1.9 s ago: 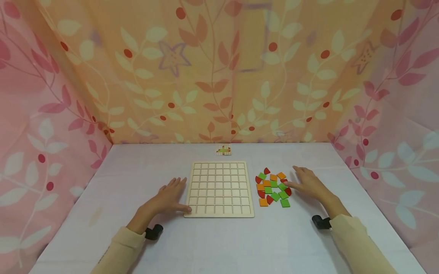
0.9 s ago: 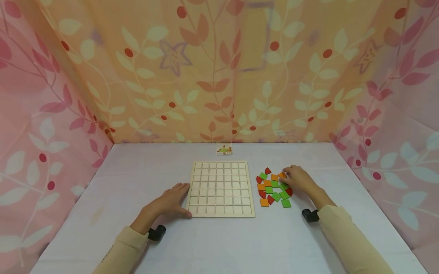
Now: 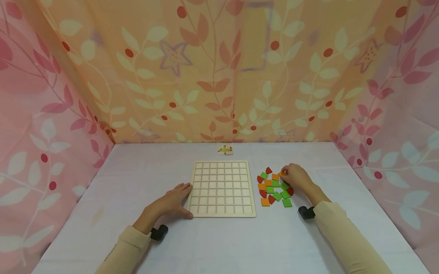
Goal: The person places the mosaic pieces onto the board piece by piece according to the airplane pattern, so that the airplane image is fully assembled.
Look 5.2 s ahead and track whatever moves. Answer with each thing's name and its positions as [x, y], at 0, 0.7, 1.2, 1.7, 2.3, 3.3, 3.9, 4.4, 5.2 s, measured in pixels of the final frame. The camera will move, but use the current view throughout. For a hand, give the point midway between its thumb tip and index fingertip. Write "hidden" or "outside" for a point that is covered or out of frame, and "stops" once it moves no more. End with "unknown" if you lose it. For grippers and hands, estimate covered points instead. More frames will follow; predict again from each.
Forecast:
orange square tile: [283, 174] [279, 171] [271, 171] [261, 174] [251, 178] [245, 184] stops
right hand: [281, 177] [277, 174] [269, 173] [260, 175] [249, 180] [243, 187] [243, 187] [248, 179] [264, 172]

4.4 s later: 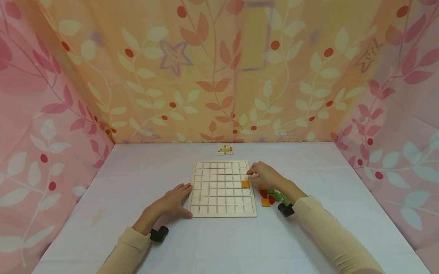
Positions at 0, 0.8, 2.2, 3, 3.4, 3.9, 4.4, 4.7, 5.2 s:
red quarter-circle tile: [269, 170] [269, 170] [271, 167] [271, 166] [271, 166] [268, 165] [263, 166] [260, 167] [257, 168]
right hand: [248, 179] [264, 172] [268, 171] [268, 170] [268, 169] [264, 167] [260, 168] [258, 169] [253, 170]

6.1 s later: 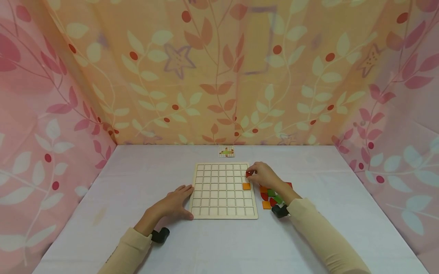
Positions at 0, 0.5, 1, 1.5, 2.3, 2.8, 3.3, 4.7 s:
right hand: [246, 176] [243, 179] [242, 180] [242, 181] [251, 173] [263, 173] [271, 177] [293, 186]

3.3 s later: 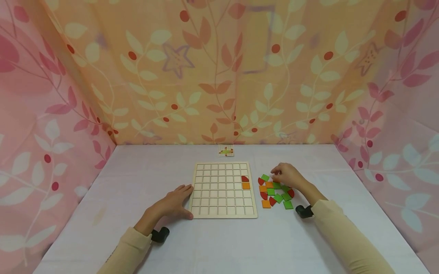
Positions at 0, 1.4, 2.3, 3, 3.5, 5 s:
right hand: [271, 176] [293, 185] [293, 187] [292, 185] [292, 187] [292, 189]

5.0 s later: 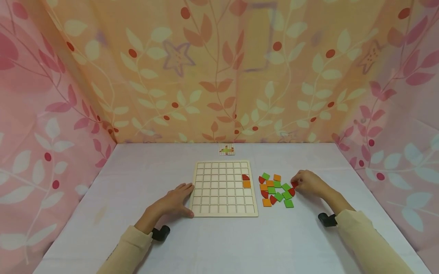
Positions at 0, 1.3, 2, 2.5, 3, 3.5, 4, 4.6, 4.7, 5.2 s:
red quarter-circle tile: [294, 183] [293, 180] [278, 179] [264, 180] [250, 188] [248, 191] [248, 191] [248, 186] stops
right hand: [293, 188] [291, 184] [276, 182] [260, 186] [247, 193] [244, 196] [244, 195] [245, 191] stops

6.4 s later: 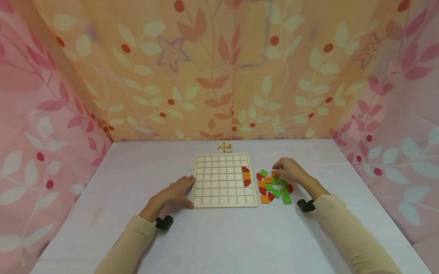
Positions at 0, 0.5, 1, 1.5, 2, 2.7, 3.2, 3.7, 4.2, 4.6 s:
orange square tile: [275, 174] [276, 173] [277, 172] [278, 172] [268, 169] [252, 171] [243, 174] [239, 174] stops
right hand: [273, 172] [273, 175] [275, 174] [276, 175] [266, 172] [250, 172] [241, 175] [236, 178] stops

